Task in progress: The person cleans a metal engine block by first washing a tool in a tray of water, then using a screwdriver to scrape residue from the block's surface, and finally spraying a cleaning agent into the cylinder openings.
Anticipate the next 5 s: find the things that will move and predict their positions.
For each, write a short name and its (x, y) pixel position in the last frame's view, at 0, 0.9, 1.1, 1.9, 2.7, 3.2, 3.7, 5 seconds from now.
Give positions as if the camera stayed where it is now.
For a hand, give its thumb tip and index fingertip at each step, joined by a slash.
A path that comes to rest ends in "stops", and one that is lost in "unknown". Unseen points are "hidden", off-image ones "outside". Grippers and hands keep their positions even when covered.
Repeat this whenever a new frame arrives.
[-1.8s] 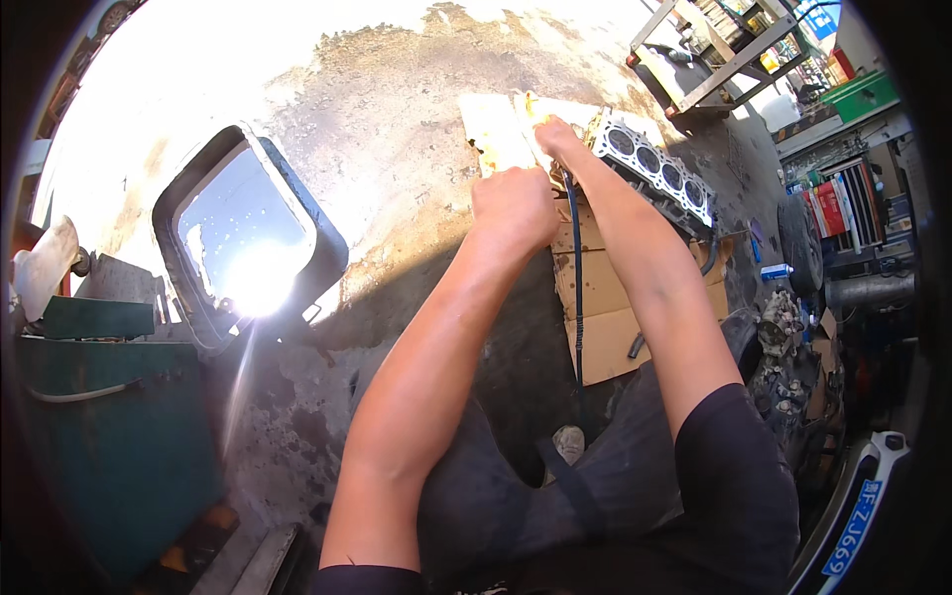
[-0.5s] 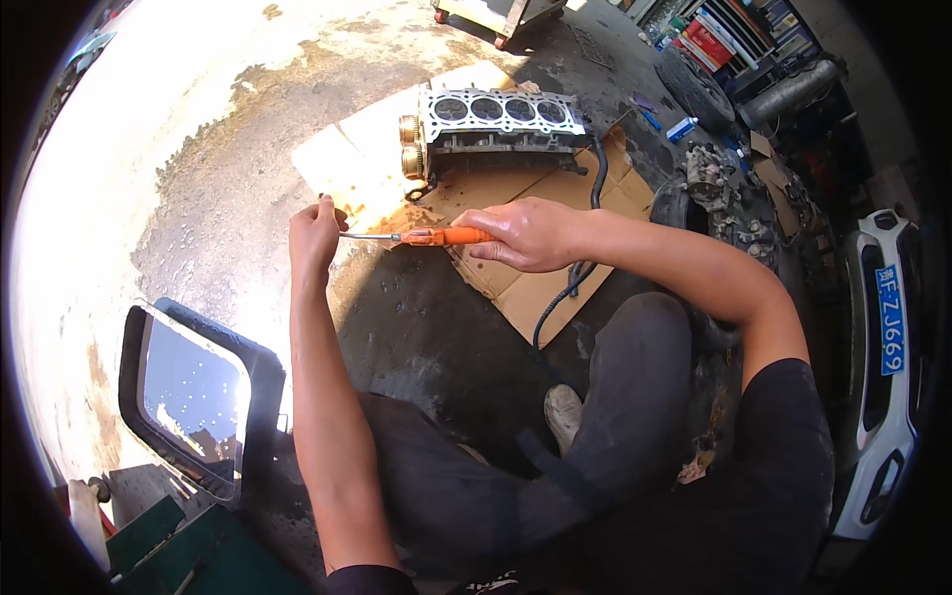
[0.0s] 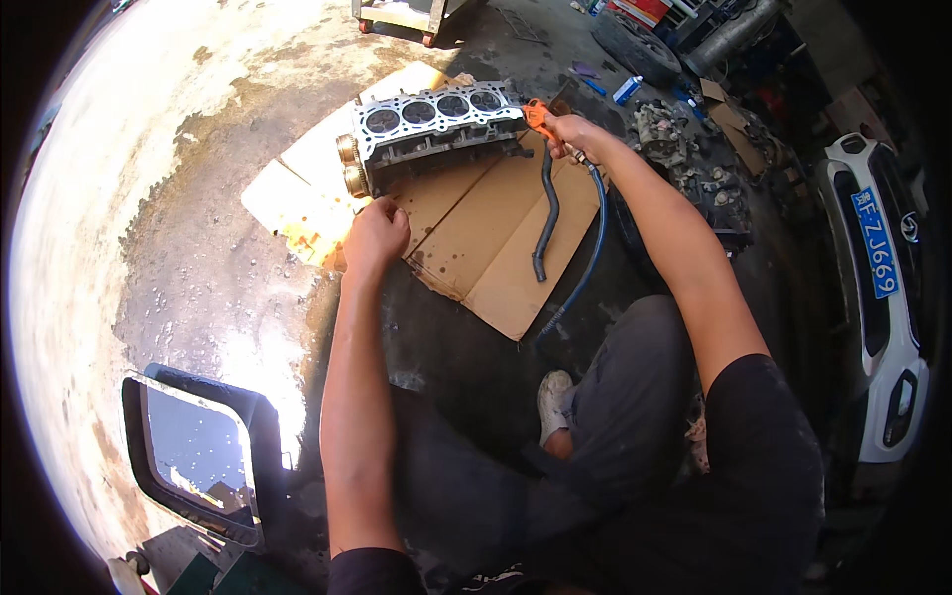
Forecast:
orange air blow gun with hose: (538, 118) (446, 133) (423, 140) (405, 146) (546, 114) (457, 126) (387, 125) (397, 148)
left hand: (398, 212)/(395, 214) (368, 235)/(358, 239) (372, 235)/(361, 240) (387, 241)/(376, 242) (411, 218)/(400, 219) (402, 103)/(373, 111) (327, 118)/(312, 118) (382, 104)/(352, 110)
right hand: (545, 117)/(549, 138) (454, 131)/(458, 152) (433, 138)/(439, 160) (411, 148)/(427, 166) (554, 119)/(558, 132) (468, 127)/(471, 138) (404, 132)/(403, 148) (409, 148)/(416, 157)

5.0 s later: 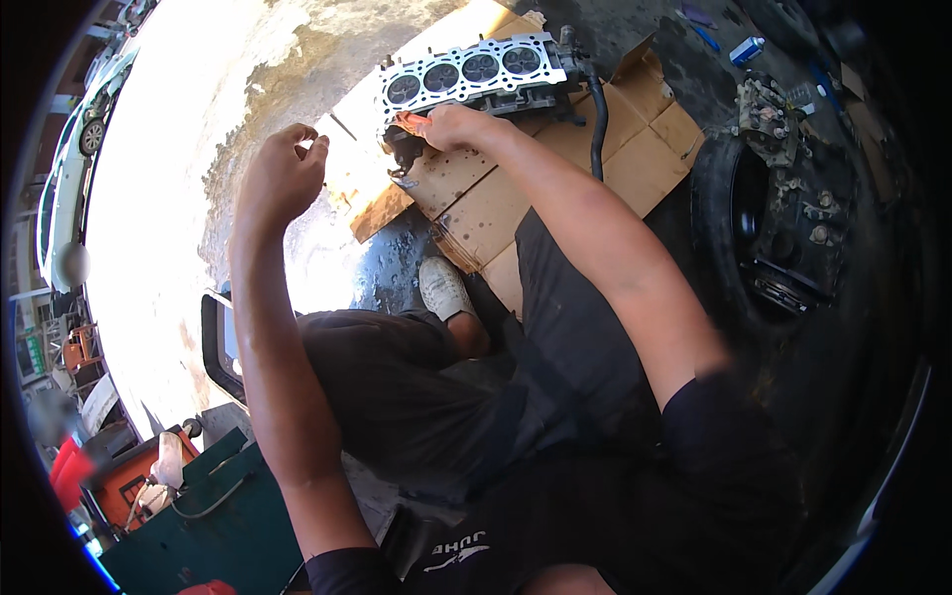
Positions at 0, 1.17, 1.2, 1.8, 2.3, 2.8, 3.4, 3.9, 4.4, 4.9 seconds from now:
orange air blow gun with hose: (412, 123) (699, 472) (688, 496) (807, 400) (755, 505) (763, 144) (521, 103) (595, 78) (561, 66) (549, 64)
left hand: (319, 141)/(309, 139) (674, 543)/(669, 415) (650, 566)/(662, 438) (820, 470)/(766, 372) (762, 553)/(734, 433) (778, 193)/(671, 163) (548, 86)/(541, 118) (575, 262)/(562, 239) (531, 283)/(527, 258) (537, 317)/(547, 294)
right hand: (420, 126)/(438, 128) (646, 300)/(642, 290) (646, 314)/(642, 305) (662, 332)/(654, 322) (663, 308)/(652, 299) (671, 262)/(658, 249) (547, 153)/(539, 115) (605, 84)/(605, 102) (567, 74)/(564, 59) (556, 65)/(550, 47)

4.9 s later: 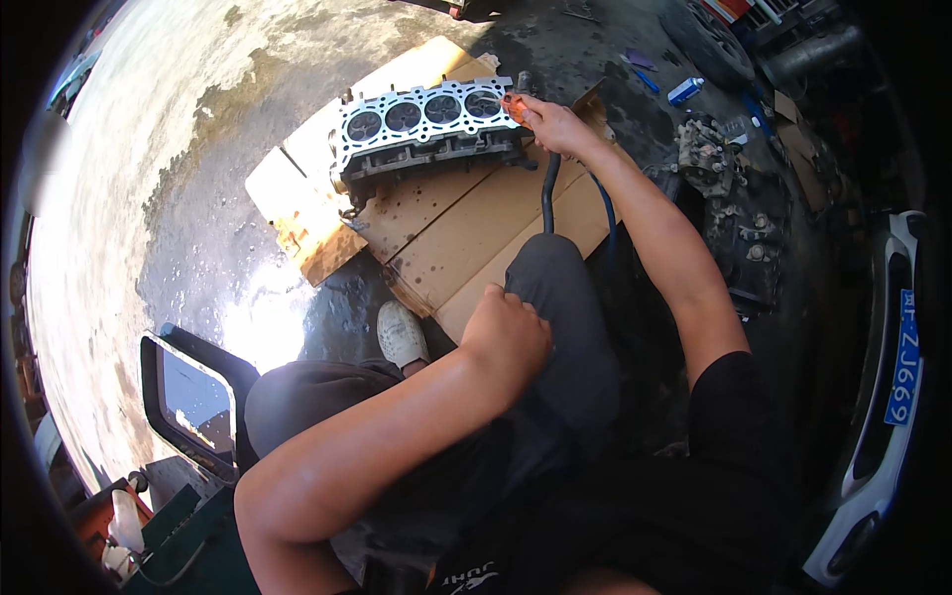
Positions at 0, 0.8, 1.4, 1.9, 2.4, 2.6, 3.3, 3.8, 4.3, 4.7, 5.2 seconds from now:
orange air blow gun with hose: (516, 109) (484, 101) (433, 118) (389, 126) (370, 132) (381, 125) (399, 122) (402, 124) (400, 118) (401, 116) (453, 117)
left hand: (518, 355)/(523, 332) (534, 369)/(533, 353) (537, 376)/(535, 359) (538, 379)/(534, 363) (534, 382)/(530, 368) unknown
right hand: (524, 111)/(518, 92) (489, 110)/(484, 94) (441, 123)/(435, 107) (393, 130)/(388, 116) (374, 136)/(372, 128) (385, 130)/(381, 116) (402, 127)/(399, 115) (413, 127)/(407, 114) (404, 127)/(400, 113) (405, 125)/(404, 112) (459, 126)/(455, 111)

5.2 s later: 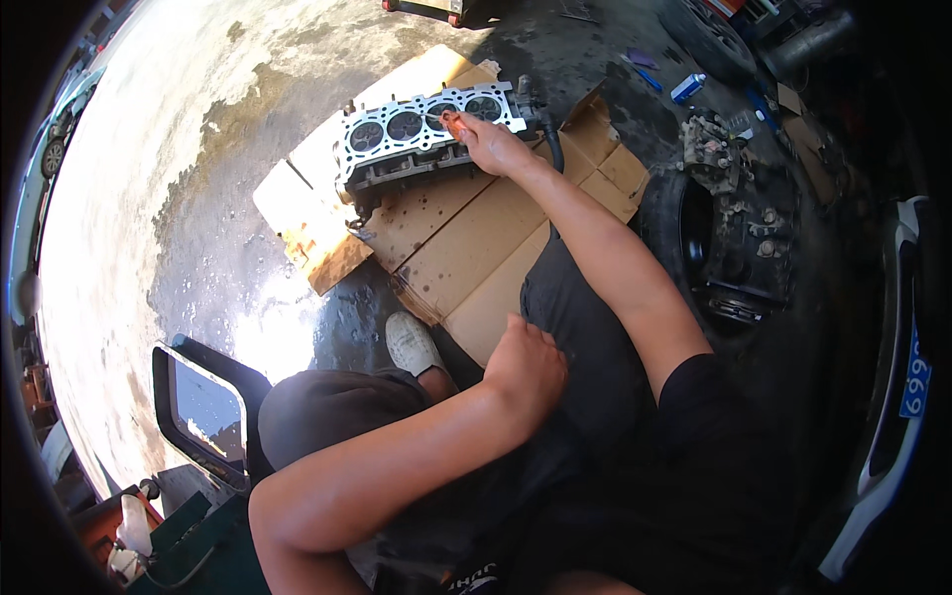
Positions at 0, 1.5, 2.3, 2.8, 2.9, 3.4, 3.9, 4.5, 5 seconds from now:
orange air blow gun with hose: (454, 123) (441, 123) (455, 121) (433, 148) (436, 145) (468, 135) (495, 121) (530, 122) (533, 130)
right hand: (460, 132)/(456, 117) (448, 131)/(444, 115) (462, 129)/(460, 110) (448, 165)/(436, 137) (449, 163)/(439, 134) (475, 149)/(473, 124) (501, 135)/(501, 114) (535, 134)/(534, 115) (543, 138)/(539, 116)

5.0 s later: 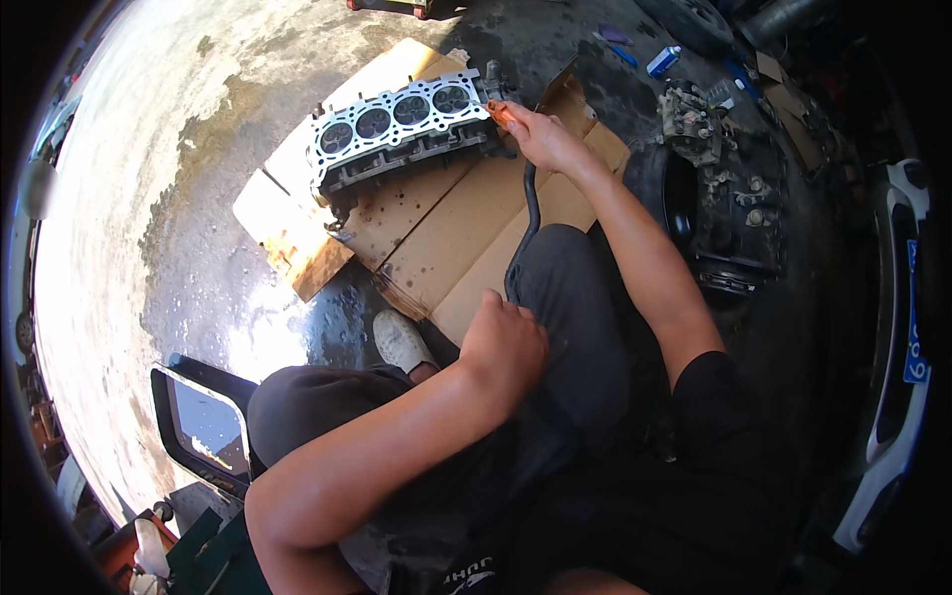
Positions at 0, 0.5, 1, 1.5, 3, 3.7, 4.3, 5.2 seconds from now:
orange air blow gun with hose: (500, 115) (463, 138) (457, 138) (427, 134) (553, 167) (553, 133) (540, 115) (541, 81)
left hand: (518, 356)/(516, 338) (524, 351)/(523, 337) (522, 358)/(519, 344) (531, 360)/(527, 340) (445, 150)/(457, 120) (465, 135)/(462, 101) (478, 114)/(460, 81) (506, 80)/(477, 56)
right hand: (510, 122)/(505, 100) (477, 143)/(468, 120) (468, 139)/(461, 123) (437, 148)/(427, 131) (564, 180)/(566, 163) (568, 146)/(570, 124) (559, 128)/(552, 105) (558, 91)/(550, 72)

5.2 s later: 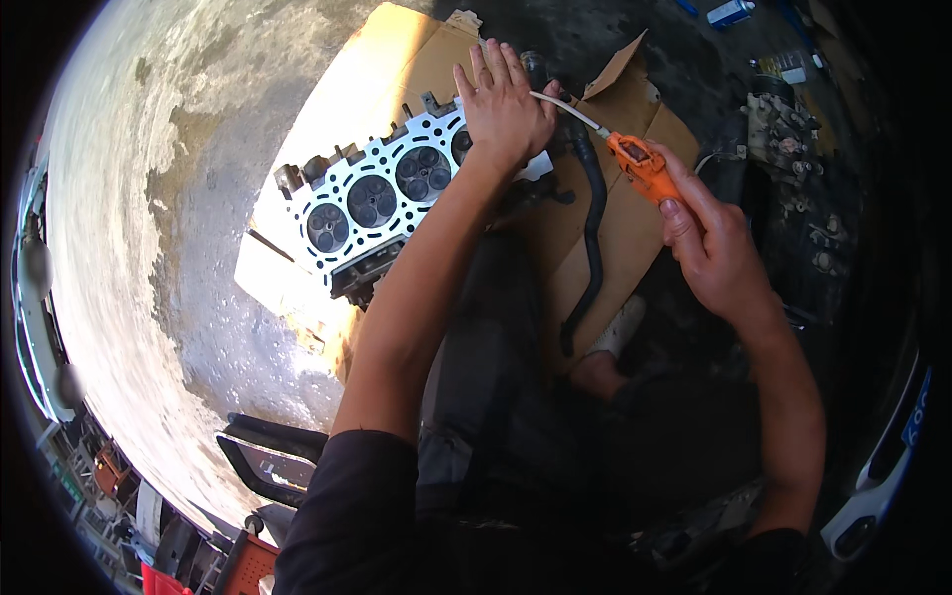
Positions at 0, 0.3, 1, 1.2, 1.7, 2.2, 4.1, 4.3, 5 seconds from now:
orange air blow gun with hose: (640, 165) (640, 160) (603, 163) (590, 155) (548, 168) (520, 167) (468, 230) (498, 232) (494, 249)
left hand: (555, 87)/(502, 45) (531, 96)/(488, 52) (460, 136)/(425, 92) (454, 148)/(421, 103) (454, 201)/(437, 149) unknown
right hand: (668, 202)/(653, 143) (670, 195)/(656, 140) (626, 189)/(614, 141) (613, 177)/(601, 135) (570, 184)/(561, 153) (542, 181)/(531, 150) (496, 247)/(476, 213) (525, 249)/(504, 212) (529, 275)/(504, 219)

